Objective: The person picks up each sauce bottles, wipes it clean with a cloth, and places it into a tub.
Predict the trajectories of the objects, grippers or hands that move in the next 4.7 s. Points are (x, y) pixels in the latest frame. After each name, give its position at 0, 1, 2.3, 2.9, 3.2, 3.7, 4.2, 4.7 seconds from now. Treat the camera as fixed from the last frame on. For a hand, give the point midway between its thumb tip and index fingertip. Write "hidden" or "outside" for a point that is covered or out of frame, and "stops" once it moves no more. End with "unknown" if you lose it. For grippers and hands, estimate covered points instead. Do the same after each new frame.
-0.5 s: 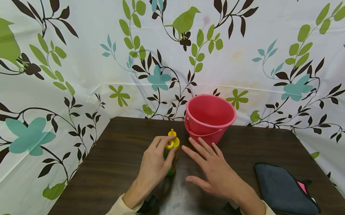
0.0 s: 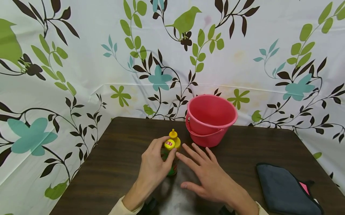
green sauce bottle with yellow cap: (171, 160) (194, 167) (207, 174) stops
left hand: (168, 144) (193, 151) (207, 162) (212, 170) (212, 171) (212, 171) (213, 169) (209, 163)
right hand: (173, 169) (210, 160) (226, 158) (246, 164) (250, 172) (251, 170) (261, 173) (261, 173)

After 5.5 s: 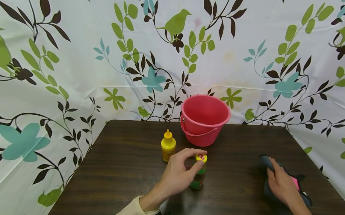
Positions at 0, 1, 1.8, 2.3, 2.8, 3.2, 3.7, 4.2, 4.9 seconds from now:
dark gray cloth mitt with pink lining: (280, 182) (267, 160) (215, 177) (210, 181) (205, 178) (204, 178) (204, 179) (204, 184) (205, 188)
right hand: (264, 161) (271, 146) (213, 158) (201, 160) (196, 157) (196, 158) (196, 162) (196, 167) (192, 175)

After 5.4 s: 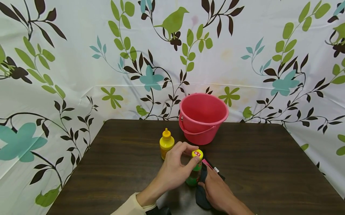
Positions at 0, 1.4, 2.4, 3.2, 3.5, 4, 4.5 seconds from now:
dark gray cloth mitt with pink lining: (203, 186) (205, 174) (208, 159) (203, 172) (202, 177) (203, 183) (204, 186)
right hand: (191, 175) (196, 156) (203, 147) (194, 156) (192, 161) (193, 168) (194, 172)

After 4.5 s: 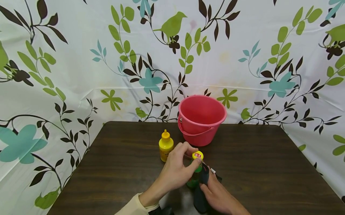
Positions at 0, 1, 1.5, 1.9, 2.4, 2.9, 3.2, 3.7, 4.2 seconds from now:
dark gray cloth mitt with pink lining: (203, 187) (202, 187) (202, 179) (207, 162) (209, 161) (208, 163) (207, 166) (206, 167) (201, 175)
right hand: (193, 173) (192, 172) (193, 159) (202, 152) (206, 143) (204, 145) (201, 148) (200, 147) (193, 155)

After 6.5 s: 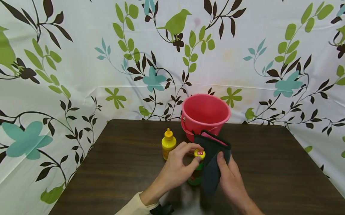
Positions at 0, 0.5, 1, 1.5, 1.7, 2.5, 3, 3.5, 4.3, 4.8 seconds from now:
dark gray cloth mitt with pink lining: (212, 161) (215, 158) (213, 161) (207, 164) (206, 163) (204, 179) (204, 184) (205, 184) (208, 178) (213, 160)
right hand: (210, 150) (215, 147) (210, 146) (198, 149) (198, 149) (198, 163) (198, 168) (199, 169) (202, 160) (210, 152)

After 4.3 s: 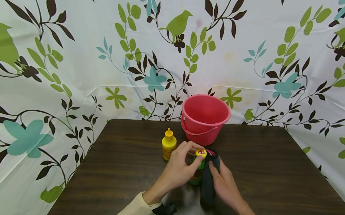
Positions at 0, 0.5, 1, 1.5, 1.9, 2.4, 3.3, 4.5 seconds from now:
dark gray cloth mitt with pink lining: (209, 177) (213, 159) (214, 160) (212, 162) (210, 165) (207, 164) (204, 179) (206, 183)
right hand: (202, 160) (211, 151) (211, 153) (206, 153) (202, 148) (198, 147) (197, 161) (198, 168)

